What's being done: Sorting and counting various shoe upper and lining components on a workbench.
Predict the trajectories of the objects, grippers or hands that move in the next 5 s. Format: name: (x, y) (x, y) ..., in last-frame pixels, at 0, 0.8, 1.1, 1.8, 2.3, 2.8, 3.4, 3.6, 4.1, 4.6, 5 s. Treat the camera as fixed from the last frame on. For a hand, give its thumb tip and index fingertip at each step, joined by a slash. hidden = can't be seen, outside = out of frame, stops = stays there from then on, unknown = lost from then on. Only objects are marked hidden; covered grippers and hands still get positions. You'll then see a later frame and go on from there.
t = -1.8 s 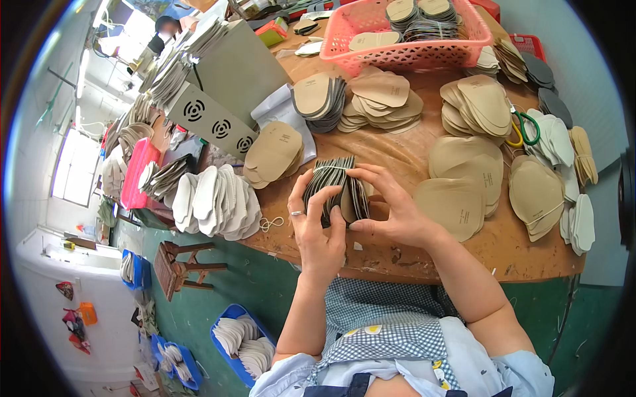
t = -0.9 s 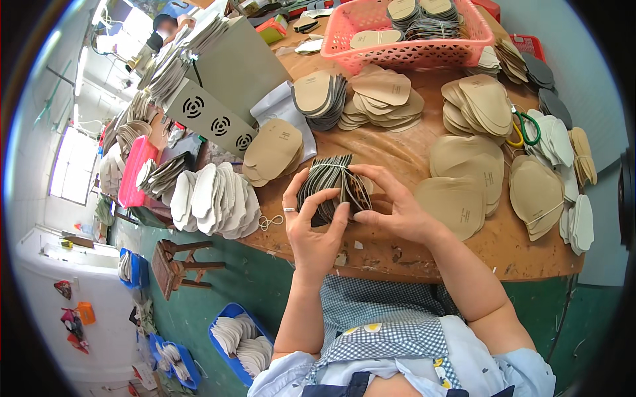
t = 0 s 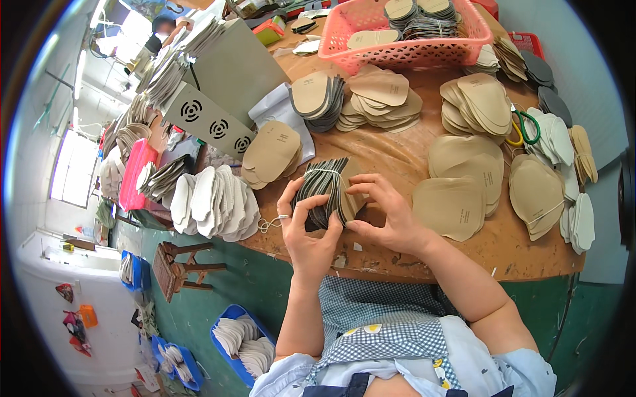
banded bundle of leopard-print pieces: (327, 192) (381, 201) (403, 191) (349, 15) (358, 22) stops
thick stack of leopard-print pieces: (317, 100) (317, 100) (317, 100) (317, 100) (317, 98) (311, 103) (301, 108) (298, 107) (368, 200) (368, 242) (324, 243)
left hand: (335, 214)/(327, 201) (386, 261)/(391, 261) (345, 144)/(354, 150) (396, 157)/(391, 163) (397, 154)/(392, 161) (353, 121)/(350, 123) (348, 120)/(354, 120) (355, 118)/(337, 104) (393, 210)/(357, 145) (389, 246)/(366, 189) (364, 231)/(320, 209)
right hand: (354, 225)/(351, 192) (384, 202)/(397, 175) (408, 202)/(429, 139) (349, 29)/(342, 4) (320, 103)/(325, 91) (321, 108)/(341, 89) (328, 113)/(310, 80) (350, 118)/(333, 55) (394, 214)/(398, 162) (388, 244)/(385, 196) (393, 226)/(397, 187)

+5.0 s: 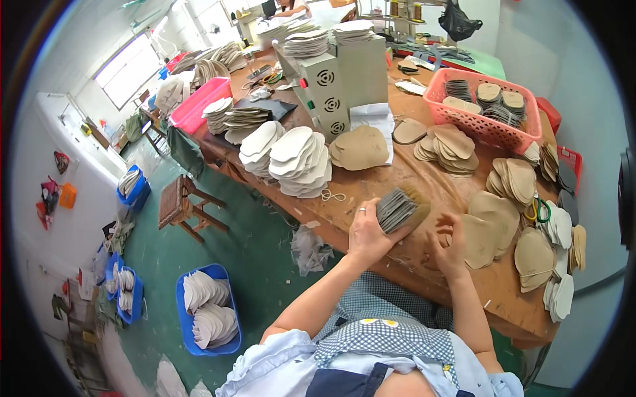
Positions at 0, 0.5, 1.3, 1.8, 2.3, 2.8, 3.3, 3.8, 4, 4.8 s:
thick stack of leopard-print pieces: (400, 210) (409, 219) (414, 215) (411, 219) (426, 220) (429, 219) (431, 217) (439, 215) stops
tall stack of white lining pieces: (301, 162) (301, 162) (301, 162) (301, 162) (301, 162) (305, 161) (312, 154) (311, 156) (310, 157) (320, 155)
left hand: (408, 230)/(383, 200) (429, 257)/(414, 213) (441, 243)/(428, 204) (433, 255)/(431, 231) (312, 211)/(309, 204) (300, 181)/(291, 180) (317, 167)/(298, 171) (338, 161)/(301, 166) (341, 158)/(299, 166) (377, 143)/(322, 140)
right hand: (425, 241)/(442, 212) (433, 235)/(441, 219) (449, 219)/(453, 208) (426, 217)/(455, 203) (432, 218)/(461, 200) (441, 213)/(459, 199) (448, 208)/(458, 200) (457, 206)/(463, 198) stops

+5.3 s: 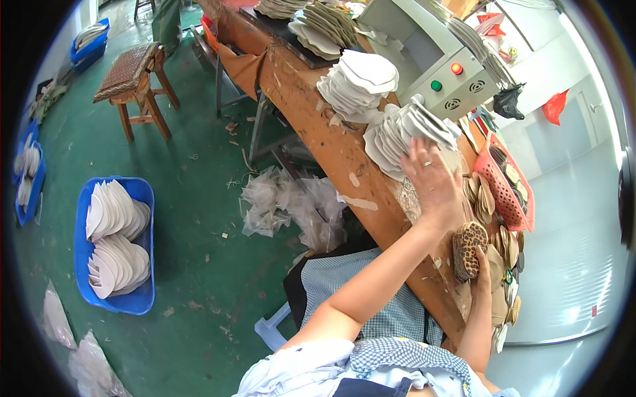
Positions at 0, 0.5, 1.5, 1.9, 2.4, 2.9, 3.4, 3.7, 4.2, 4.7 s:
thick stack of leopard-print pieces: (470, 250) (468, 250) (471, 250) (470, 251) (461, 249) (455, 248) (452, 238) (468, 249) (480, 252) (478, 253)
smaller stack of white lining pieces: (358, 85) (358, 85) (366, 88) (358, 86) (389, 80) stops
left hand: (459, 171)/(429, 142) (368, 92)/(327, 80) (418, 92)/(408, 75) (386, 80)/(373, 64) (389, 88)/(383, 66) (448, 260)/(444, 221) (428, 253)/(436, 216) (466, 266)/(461, 224) (483, 269)/(481, 236) (481, 252)/(477, 241)
right hand: (479, 248)/(474, 246) (477, 249)/(473, 243) (479, 248)/(475, 243) (479, 250)/(475, 245) (469, 248)/(469, 243) (460, 258)/(475, 236) (454, 268)/(477, 228) (472, 262)/(464, 241) (487, 252)/(472, 234) (484, 251)/(473, 236)

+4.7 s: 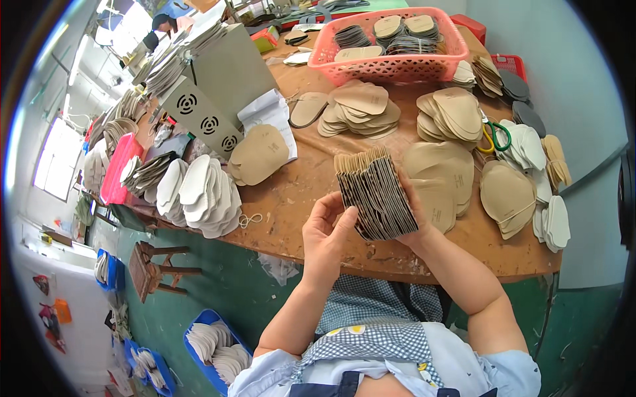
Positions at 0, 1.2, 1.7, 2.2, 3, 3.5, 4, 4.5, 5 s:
left hand: (352, 210)/(346, 194) (350, 203)/(346, 194) (356, 201)/(352, 192) (357, 201)/(353, 191) (358, 198)/(352, 189) (370, 198)/(360, 189) (366, 198)/(357, 184) (368, 201)/(365, 190) (368, 202)/(363, 190)

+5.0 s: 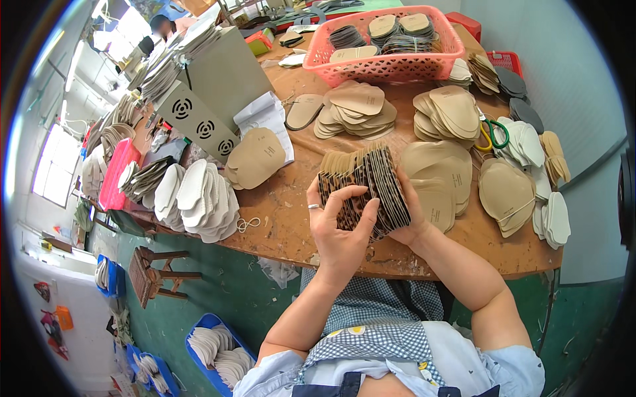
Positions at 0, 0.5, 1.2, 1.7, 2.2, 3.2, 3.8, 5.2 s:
thick stack of leopard-print pieces: (365, 190) (364, 189) (366, 187) (365, 187) (365, 187) (366, 186) (348, 190) (370, 204)
left hand: (366, 203)/(362, 192) (371, 205)/(366, 194) (373, 205)/(371, 195) (374, 206)/(369, 195) (383, 206)/(373, 196) (378, 209)/(372, 194) (343, 209)/(325, 203) (379, 236)/(370, 228)

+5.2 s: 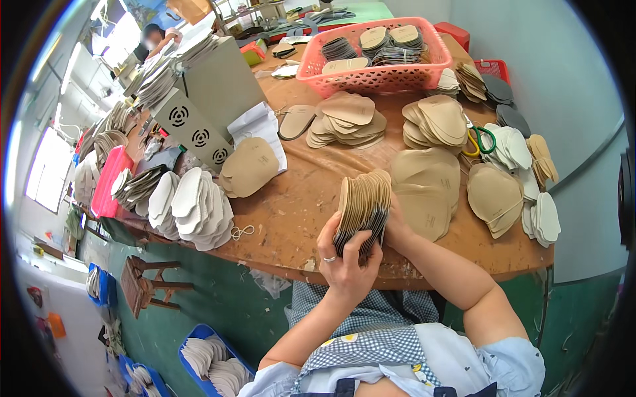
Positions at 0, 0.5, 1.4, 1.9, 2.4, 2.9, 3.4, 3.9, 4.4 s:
thick stack of leopard-print pieces: (363, 210) (349, 211) (355, 206) (354, 200) (355, 185) (352, 203) (336, 233) (330, 215) (329, 222)
thin stack of tan-backed leopard-print pieces: (296, 121) (296, 121) (296, 121) (291, 121) (352, 173) (349, 204) hidden hidden hidden
left hand: (372, 240)/(363, 233) (369, 236)/(347, 211) (296, 141)/(297, 137) (286, 120)/(273, 111) (373, 215)/(363, 194) (347, 218)/(313, 196) (329, 257)/(316, 203) (331, 240)/(290, 196) (339, 247)/(302, 203)
right hand: (370, 189)/(360, 185) (366, 192)/(358, 196) (358, 216)/(354, 194) (363, 203)/(352, 196) (370, 189)/(354, 189) (365, 210)/(354, 193) (344, 256)/(344, 181) (346, 242)/(338, 188) (342, 253)/(336, 180)

